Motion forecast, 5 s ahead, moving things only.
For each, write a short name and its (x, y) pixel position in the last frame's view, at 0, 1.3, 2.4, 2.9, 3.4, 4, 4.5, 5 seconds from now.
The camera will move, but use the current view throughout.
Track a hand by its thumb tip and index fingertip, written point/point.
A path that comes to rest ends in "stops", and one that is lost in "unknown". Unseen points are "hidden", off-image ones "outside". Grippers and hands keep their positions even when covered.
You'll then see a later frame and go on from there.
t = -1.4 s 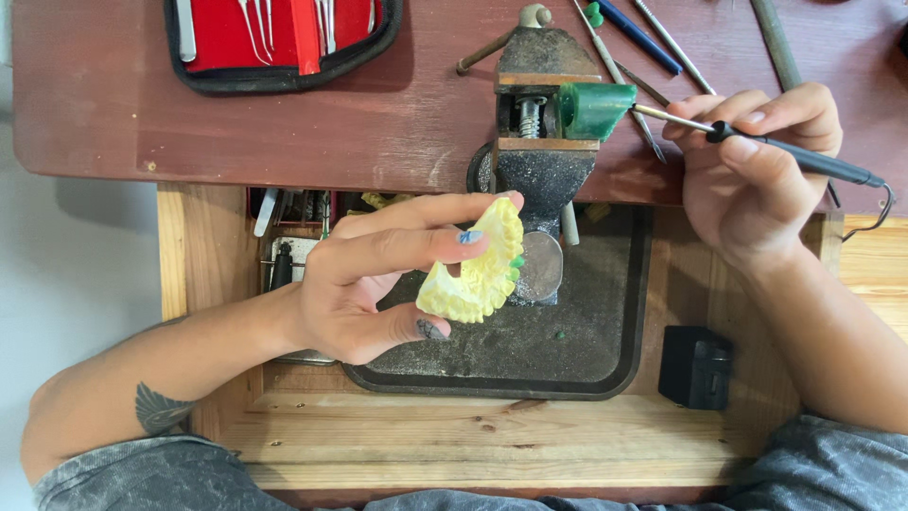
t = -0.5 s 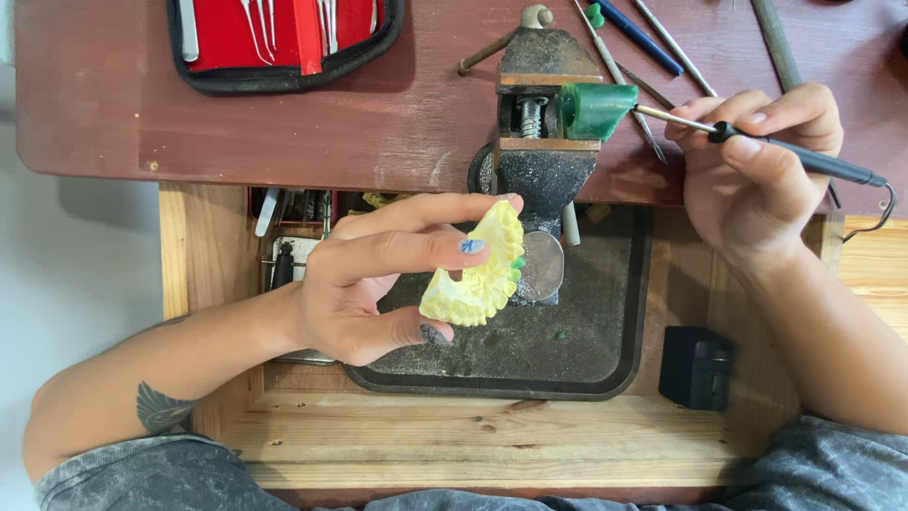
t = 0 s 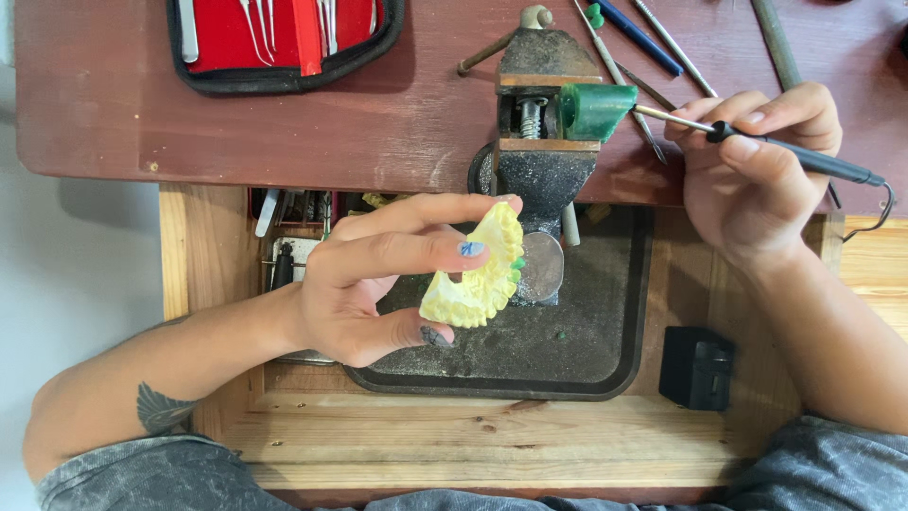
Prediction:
yellow dental cast: (484, 275) (480, 305) (490, 311) stops
black electric wax pen: (766, 146) (686, 301) stops
left hand: (441, 329)/(472, 258) (455, 369)/(473, 234) (462, 357)/(469, 256) (461, 360)/(467, 256) (457, 364)/(468, 254) (468, 359)/(467, 256) (465, 360)/(467, 256) (477, 363)/(471, 257)
right hand: (728, 149)/(753, 133) (651, 311)/(668, 293) (642, 311)/(663, 297) stops

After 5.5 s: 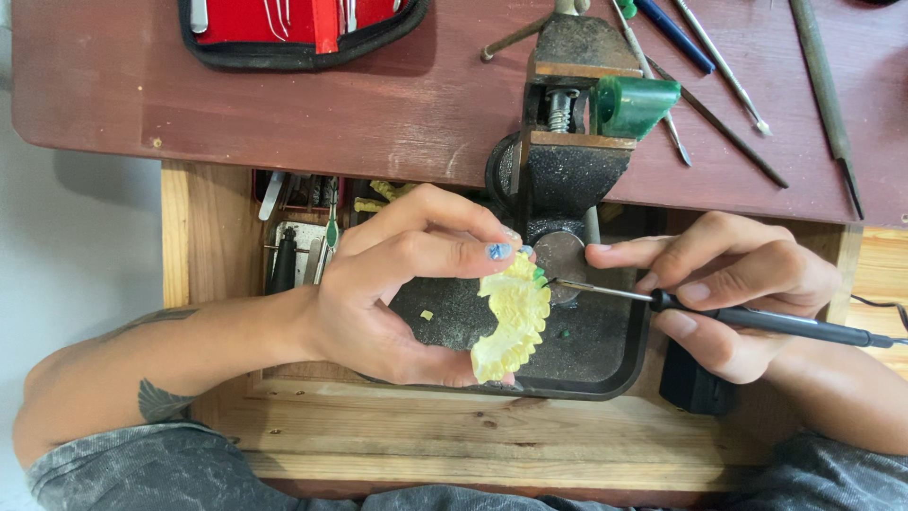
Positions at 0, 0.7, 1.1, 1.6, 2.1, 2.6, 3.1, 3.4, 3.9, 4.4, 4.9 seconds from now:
black electric wax pen: (719, 312) (715, 314) (716, 311) (716, 315) (720, 315) (811, 180) (806, 171) (807, 168) (807, 170) (808, 170) (764, 286)
left hand: (503, 371)/(499, 257) (510, 374)/(498, 261) (509, 373)/(495, 260) (503, 371)/(497, 260) (500, 371)/(497, 260) (488, 366)/(501, 252) (496, 366)/(501, 240) (494, 377)/(499, 238) (497, 376)/(503, 237) (496, 377)/(502, 236) (486, 379)/(495, 235)
right hand: (677, 317)/(702, 306) (671, 316)/(697, 306) (672, 314)/(696, 304) (671, 316)/(696, 306) (672, 314)/(699, 305) (776, 179)/(806, 157) (768, 160)/(802, 149) (769, 159)/(802, 147) (767, 162)/(802, 150) (770, 160)/(804, 149) (724, 292)/(750, 275)

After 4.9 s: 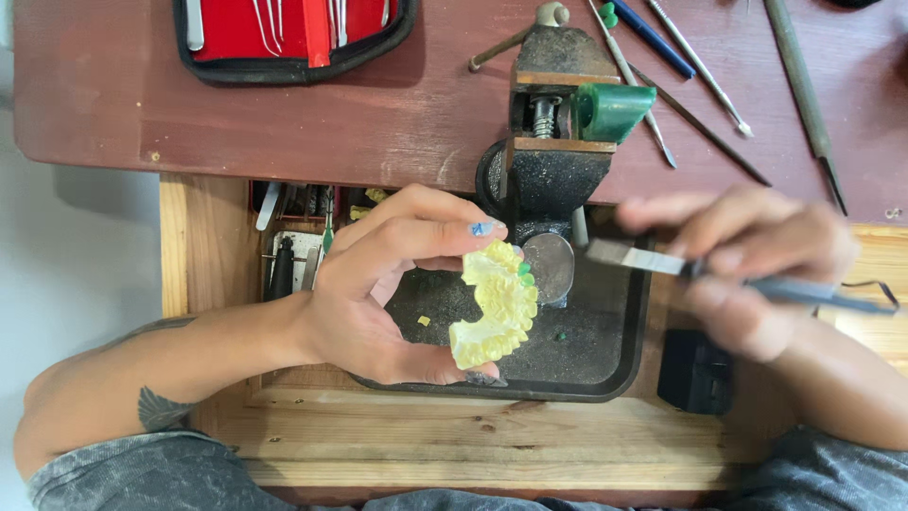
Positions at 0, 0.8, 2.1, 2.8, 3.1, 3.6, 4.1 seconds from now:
yellow dental cast: (501, 304) (504, 310) (503, 311) (507, 322) (510, 323) stops
black electric wax pen: (745, 281) (699, 310) (697, 327) (699, 325) (696, 338) (694, 348) (694, 349)
left hand: (477, 376)/(482, 237) (489, 371)/(469, 255) (482, 368)/(469, 260) (499, 366)/(470, 294) (508, 351)/(471, 300) (518, 356)/(476, 304) (514, 363)/(472, 307)
right hand: (707, 288)/(731, 271) (656, 316)/(679, 302) (649, 326)/(673, 329) (659, 321)/(686, 312) (653, 335)/(678, 323) (646, 336)/(676, 326) (646, 335)/(679, 331)

